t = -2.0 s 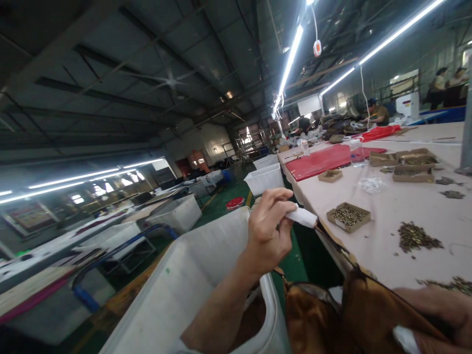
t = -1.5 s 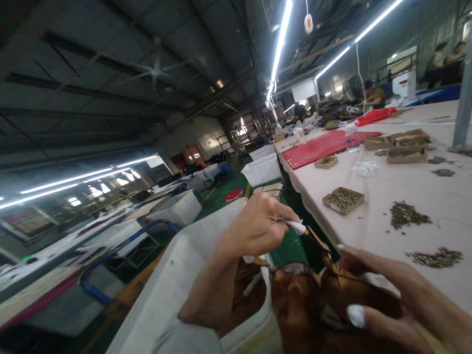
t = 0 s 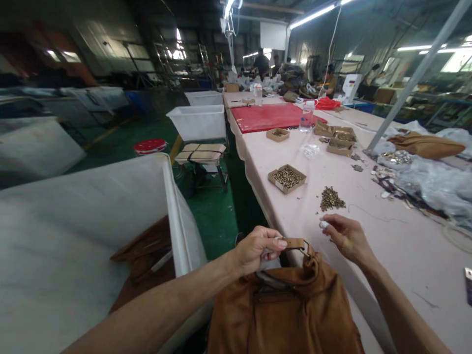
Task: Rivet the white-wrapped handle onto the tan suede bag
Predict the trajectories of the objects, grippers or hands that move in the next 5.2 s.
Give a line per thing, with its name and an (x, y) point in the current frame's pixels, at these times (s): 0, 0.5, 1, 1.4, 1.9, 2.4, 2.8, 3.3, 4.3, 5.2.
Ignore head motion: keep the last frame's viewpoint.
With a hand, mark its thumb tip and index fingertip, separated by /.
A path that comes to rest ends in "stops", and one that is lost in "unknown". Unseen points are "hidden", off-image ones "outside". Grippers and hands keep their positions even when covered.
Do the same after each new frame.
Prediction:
tan suede bag: (284, 315) (269, 320) (265, 327) (269, 339) (268, 339) (271, 335) (271, 336) (271, 341) (274, 344) (270, 335)
white-wrapped bag handle: (279, 241) (266, 243) (262, 243) (262, 244) (264, 247) (267, 249) (269, 253) (270, 257) (270, 257) (268, 247)
left hand: (285, 245)/(280, 248) (281, 247)/(277, 251) (277, 246)/(274, 249) (278, 248)/(275, 249) (279, 252)/(278, 250) (280, 258)/(282, 251) (281, 261)/(283, 253) (282, 263)/(285, 256) (284, 269)/(288, 260) (284, 253)/(283, 252)
right hand: (323, 226)/(319, 223) (323, 216)/(321, 221) (322, 226)/(324, 230) (318, 227)/(321, 228) (286, 263)/(282, 258) (296, 261)/(295, 259) (297, 263)/(292, 259) (295, 265)/(297, 266) (294, 262)/(299, 267) (294, 254)/(295, 248)

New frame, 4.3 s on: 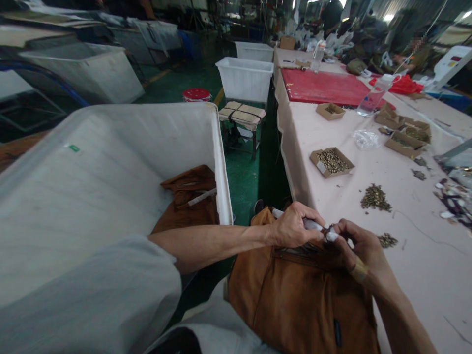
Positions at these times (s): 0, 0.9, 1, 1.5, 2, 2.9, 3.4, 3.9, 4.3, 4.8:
tan suede bag: (301, 290) (299, 283) (299, 279) (301, 284) (301, 293) (299, 281) (302, 288) stops
white-wrapped bag handle: (308, 224) (308, 215) (307, 211) (308, 214) (308, 218) (308, 214) (308, 218) (293, 214) stops
small brass rivet: hidden (326, 222) (326, 218) (327, 223) (326, 227) (327, 222) (328, 225) (327, 224) (330, 223) (334, 217)
left hand: (325, 239)/(327, 233) (328, 225)/(324, 224) (326, 222)/(323, 221) (325, 228)/(323, 221) (325, 234)/(322, 225) (321, 226)/(319, 223) (321, 228)/(319, 224) (315, 226)/(315, 229) (315, 223)/(323, 220) (317, 219)/(327, 212)
right hand: (333, 236)/(335, 242) (335, 229)/(334, 225) (334, 227)/(334, 224) (339, 234)/(338, 224) (341, 237)/(340, 226) (344, 232)/(342, 222) (343, 235)/(342, 226) (341, 238)/(342, 245) (345, 236)/(344, 242) (346, 232)/(344, 231)

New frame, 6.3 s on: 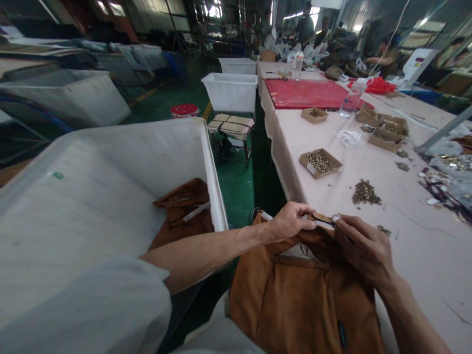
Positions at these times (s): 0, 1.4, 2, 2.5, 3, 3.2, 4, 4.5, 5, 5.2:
white-wrapped bag handle: (291, 218) (296, 220) (294, 225) (293, 228) (294, 228) (295, 228) (297, 229) stops
small brass rivet: (323, 217) (327, 223) (327, 227) hidden hidden hidden hidden hidden hidden hidden
left hand: (320, 226)/(320, 221) (324, 230)/(321, 227) (322, 236)/(319, 231) (324, 238)/(322, 232) (324, 239)/(321, 234) (325, 240)/(321, 234) (325, 245)/(325, 239) (323, 246)/(324, 236) (326, 250)/(325, 238) (325, 251)/(325, 240)
right hand: (340, 232)/(334, 224) (388, 234)/(393, 237) (391, 226)/(388, 221) (335, 236)/(329, 233) (335, 235)/(330, 236) (336, 234)/(330, 235) (335, 243)/(332, 241) (330, 241)/(333, 240) (330, 245)/(333, 240) (328, 247)/(331, 241)

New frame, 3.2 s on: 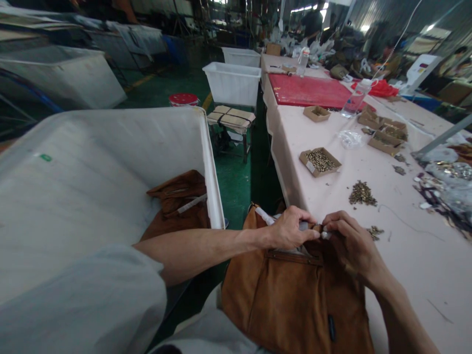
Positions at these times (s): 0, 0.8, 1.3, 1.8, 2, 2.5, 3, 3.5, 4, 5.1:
tan suede bag: (295, 285) (294, 287) (295, 288) (297, 291) (299, 291) (300, 291) (298, 294) (307, 294) (310, 297) (336, 310)
white-wrapped bag handle: (292, 224) (294, 226) (294, 225) (294, 226) (294, 228) (294, 228) (297, 218) (297, 213) (304, 212) (380, 235)
left hand: (321, 238)/(317, 232) (321, 242)/(322, 237) (319, 244)/(321, 234) (322, 248)/(321, 236) (321, 248)/(321, 238) (323, 247)/(320, 235) (314, 230)/(321, 217) (319, 218)/(317, 219) (304, 215)/(308, 215) (337, 239)/(337, 238)
right hand: (333, 233)/(327, 233) (331, 241)/(329, 239) (327, 239)/(330, 238) (326, 243)/(329, 239) (325, 244)/(327, 239) (329, 248)/(327, 237) (344, 238)/(336, 224) (373, 240)/(365, 222) (389, 248)/(377, 234) (415, 255)/(409, 221)

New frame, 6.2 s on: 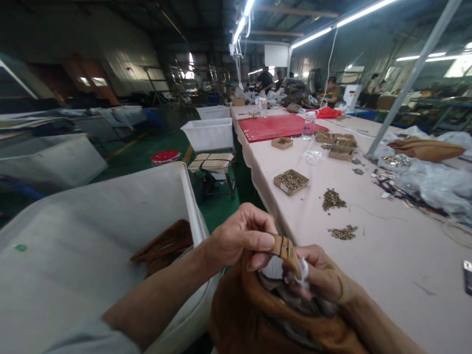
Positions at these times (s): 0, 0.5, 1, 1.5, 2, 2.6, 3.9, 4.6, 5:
tan suede bag: (284, 320) (286, 307) (297, 309) (296, 306) (298, 302) (291, 307) (286, 312) stops
white-wrapped bag handle: (301, 270) (311, 235) (319, 245) (325, 242) (338, 254) (333, 253) (330, 242) (335, 248) (339, 248)
left hand: (275, 241)/(277, 251) (278, 229)/(278, 231) (284, 239)/(283, 239) (283, 235)/(282, 235) (295, 248)/(292, 247) (289, 245)/(289, 246) (285, 242)/(287, 242) (287, 246)/(290, 243) (288, 247)/(291, 242)
right hand: (302, 265)/(297, 280) (310, 232)/(312, 243) (319, 247)/(331, 254) (334, 247)/(336, 258) (367, 222)/(363, 219) (329, 210)/(331, 206) (297, 246)/(290, 241) (297, 244)/(291, 243) (296, 246)/(294, 245)

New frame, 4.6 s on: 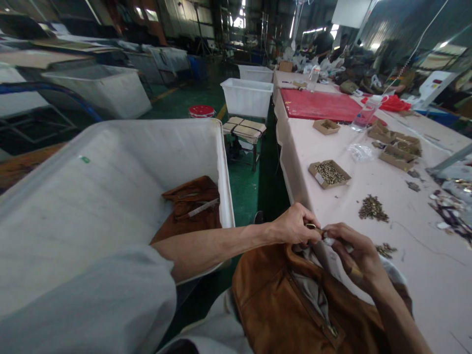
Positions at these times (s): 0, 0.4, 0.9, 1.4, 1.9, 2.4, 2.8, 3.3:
tan suede bag: (302, 303) (305, 302) (306, 305) (309, 309) stops

